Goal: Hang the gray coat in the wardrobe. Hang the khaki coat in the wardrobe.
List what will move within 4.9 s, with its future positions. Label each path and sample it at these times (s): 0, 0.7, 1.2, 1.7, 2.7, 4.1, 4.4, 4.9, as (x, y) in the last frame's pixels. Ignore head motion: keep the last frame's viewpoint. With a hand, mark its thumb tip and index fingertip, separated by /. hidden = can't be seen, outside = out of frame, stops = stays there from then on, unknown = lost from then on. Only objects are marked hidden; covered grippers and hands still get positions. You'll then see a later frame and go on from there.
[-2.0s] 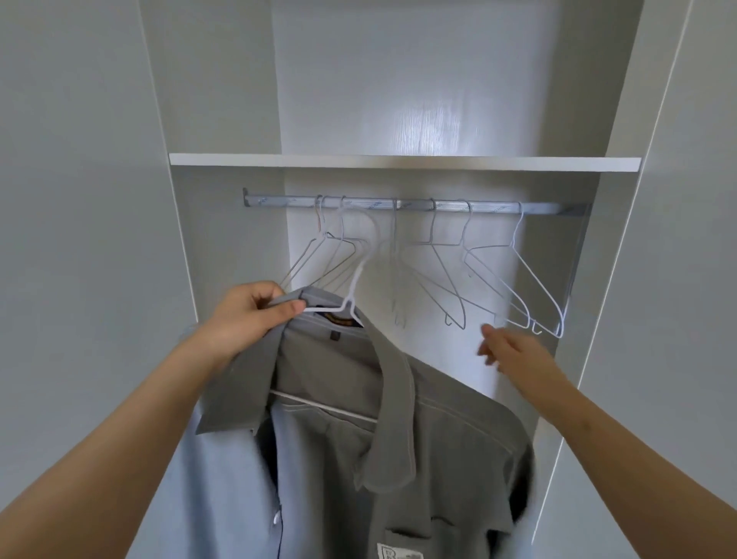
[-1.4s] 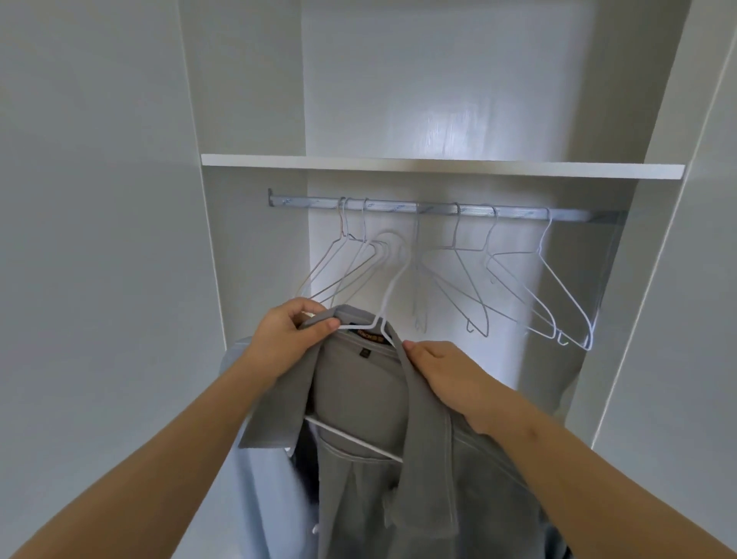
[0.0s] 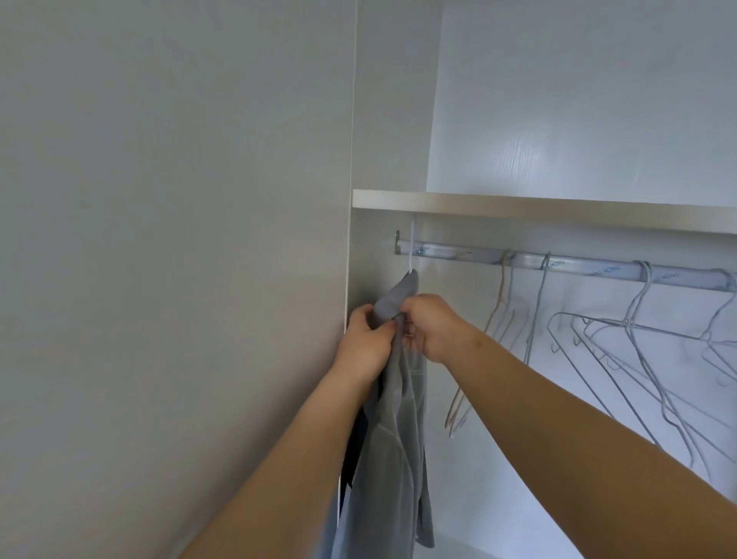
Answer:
gray coat: (388, 438) (400, 391) (403, 406) (404, 451) hidden hidden hidden hidden
white hanger: (411, 254) (414, 267) (406, 270) (406, 270) hidden hidden hidden hidden
left hand: (395, 318)/(386, 306) (385, 309)/(381, 296) (391, 329)/(404, 319) outside unknown
right hand: (400, 317)/(393, 305) (409, 317)/(397, 312) (417, 323)/(413, 323) outside unknown

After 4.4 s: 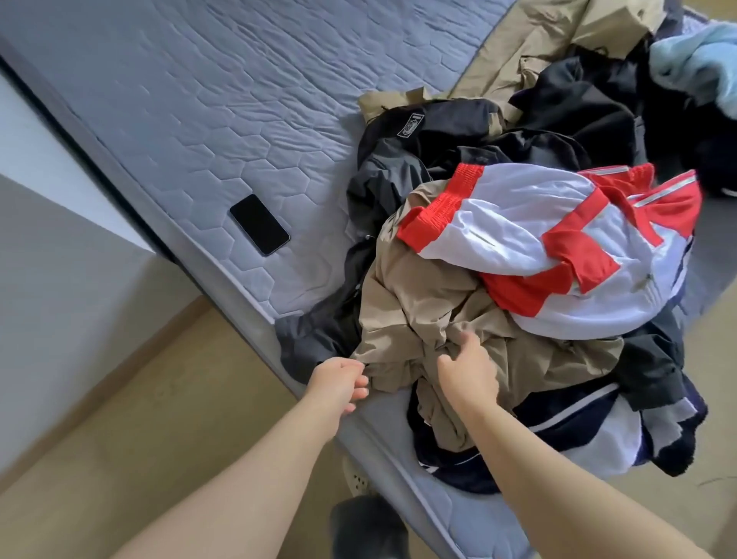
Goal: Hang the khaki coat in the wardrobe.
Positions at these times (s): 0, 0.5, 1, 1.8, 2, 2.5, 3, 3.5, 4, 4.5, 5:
khaki coat: (443, 328) (440, 331) (423, 322) (355, 391) (352, 427) (318, 384) (262, 405) (210, 398) (305, 379) (285, 342) (224, 400)
left hand: (357, 362)/(366, 364) (351, 362)/(359, 360) (340, 323)/(349, 316) (247, 369)/(295, 436) (252, 416)/(264, 397) (100, 353)/(108, 308) outside unknown
right hand: (448, 356)/(461, 330) (476, 330)/(470, 322) (323, 400)/(329, 407) (284, 452)/(230, 459) (286, 472)/(251, 462) (383, 355)/(327, 314) (253, 425)/(222, 390) (227, 403)/(227, 428) unknown

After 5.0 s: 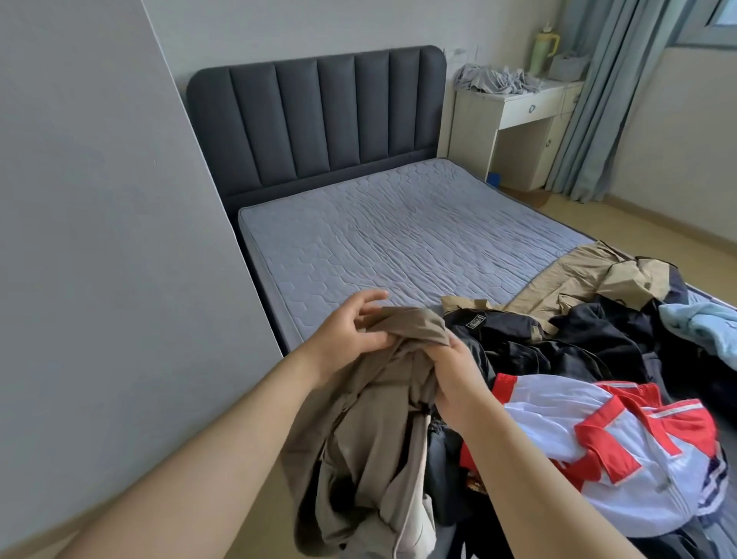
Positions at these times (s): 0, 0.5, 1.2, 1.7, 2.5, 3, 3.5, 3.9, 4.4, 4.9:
khaki coat: (368, 432) (401, 411) (385, 433) (403, 397) (116, 472) hidden hidden hidden hidden hidden
left hand: (393, 330)/(395, 293) (326, 324)/(336, 324) (386, 341)/(367, 309) (401, 457)/(393, 443) (12, 386)/(9, 392) unknown
right hand: (411, 342)/(401, 326) (442, 326)/(445, 313) (412, 327)/(396, 332) (446, 280)/(431, 286) (68, 453)/(54, 426) unknown

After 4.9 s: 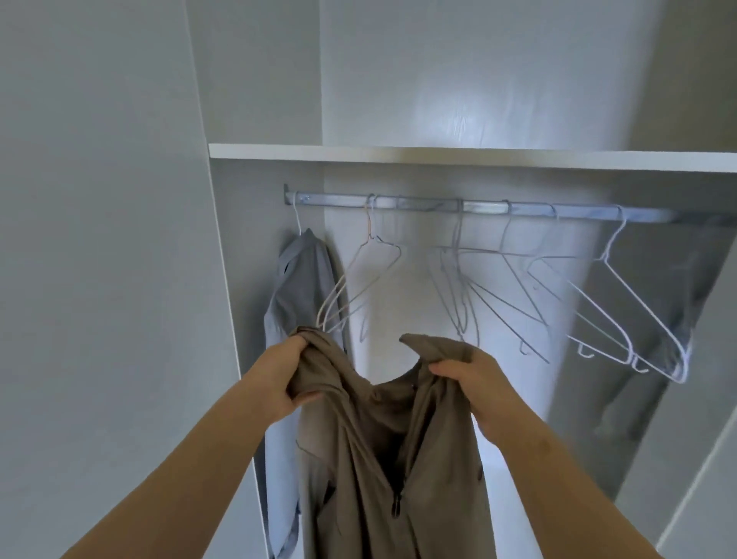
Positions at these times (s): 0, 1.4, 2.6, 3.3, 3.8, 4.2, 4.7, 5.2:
khaki coat: (391, 449) (311, 335) (304, 342) (305, 395) (320, 421) (325, 428) (327, 432) (386, 433)
pink hanger: (365, 265) (373, 259) (358, 249) (365, 307) (405, 362) (416, 360) (428, 398) (425, 388)
left hand: (313, 341)/(322, 349) (295, 263)/(310, 268) (289, 268)/(300, 275) (297, 306)/(298, 314) (312, 318)/(314, 328) (308, 321)/(313, 330) (320, 316)/(326, 314) (386, 377)/(378, 372)
right hand: (428, 364)/(428, 347) (403, 276)/(398, 271) (372, 253)/(378, 267) (370, 336)/(386, 343) (414, 345)/(431, 372) (454, 348)/(468, 363) (457, 380)/(475, 386) (423, 341)/(435, 364)

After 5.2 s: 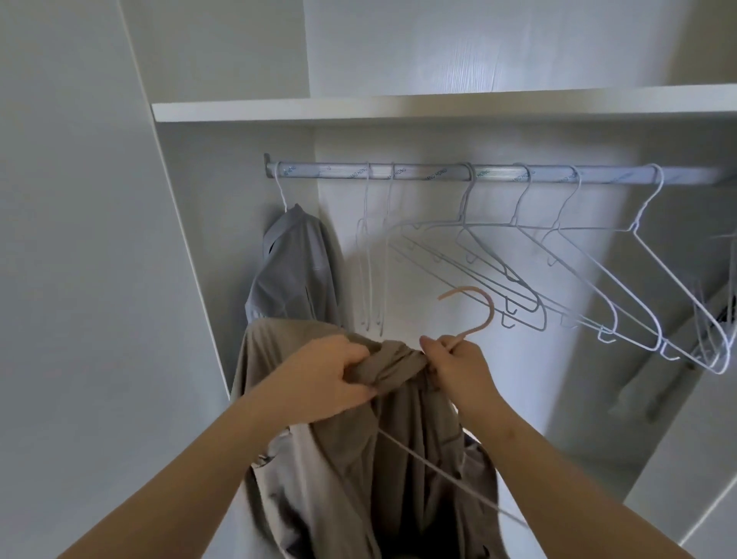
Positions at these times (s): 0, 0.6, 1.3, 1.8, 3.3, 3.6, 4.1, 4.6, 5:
khaki coat: (374, 449) (359, 434) (303, 400) (328, 410) (372, 401) (382, 404) (392, 420) (412, 435) (446, 433)
pink hanger: (420, 398) (407, 317) (336, 264) (343, 300) (375, 284) (393, 291) (401, 318) (413, 326) (434, 354)
left hand: (374, 384)/(365, 377) (366, 291)/(365, 286) (292, 230)/(297, 228) (284, 265)/(281, 268) (334, 273)/(344, 273) (357, 279)/(364, 286) (369, 283)/(366, 274) (393, 313)/(402, 307) (356, 288)/(348, 266)
right hand: (420, 337)/(434, 365) (460, 323)/(470, 325) (463, 383)/(447, 384) (483, 326)/(471, 335) (470, 259)/(464, 258) (462, 248)/(469, 299) (465, 284)/(493, 326) (457, 298)/(475, 342) (470, 341)/(468, 366)

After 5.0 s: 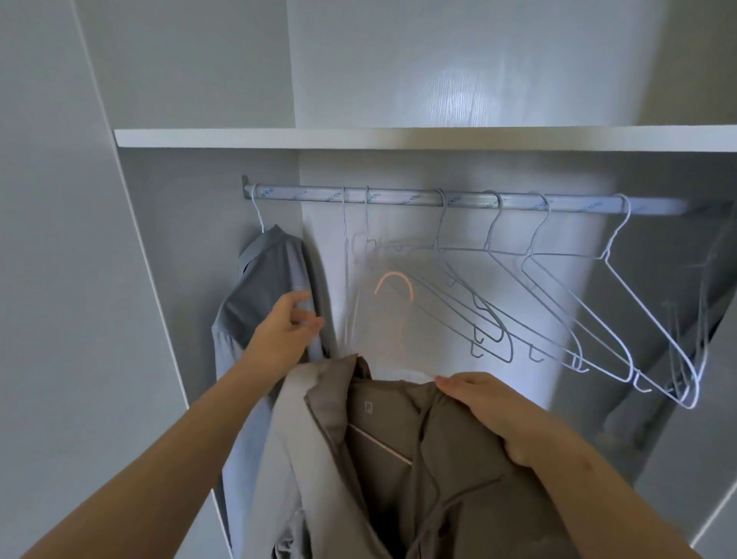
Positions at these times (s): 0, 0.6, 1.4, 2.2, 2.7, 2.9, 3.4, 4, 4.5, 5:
khaki coat: (397, 473) (321, 431) (274, 313) (273, 330) (273, 333) (274, 333) (276, 332) (276, 332) hidden hidden
pink hanger: (391, 386) (291, 315) (291, 218) (286, 233) (286, 233) (286, 233) (286, 233) hidden hidden hidden
thin gray wire hanger: (367, 271) (367, 271) (367, 271) (351, 265) (341, 267) (342, 266) (331, 279) hidden hidden hidden
left hand: (317, 315)/(311, 293) (249, 316)/(261, 298) (240, 263)/(253, 257) (292, 295)/(299, 286) (272, 295)/(283, 285) (272, 297)/(283, 291) (326, 368)/(330, 347) outside unknown
right hand: (427, 374)/(425, 400) (299, 338)/(301, 357) (290, 234)/(284, 237) (315, 304)/(327, 295) (321, 298)/(314, 302) (332, 307)/(323, 314) (358, 360)/(367, 351) outside unknown

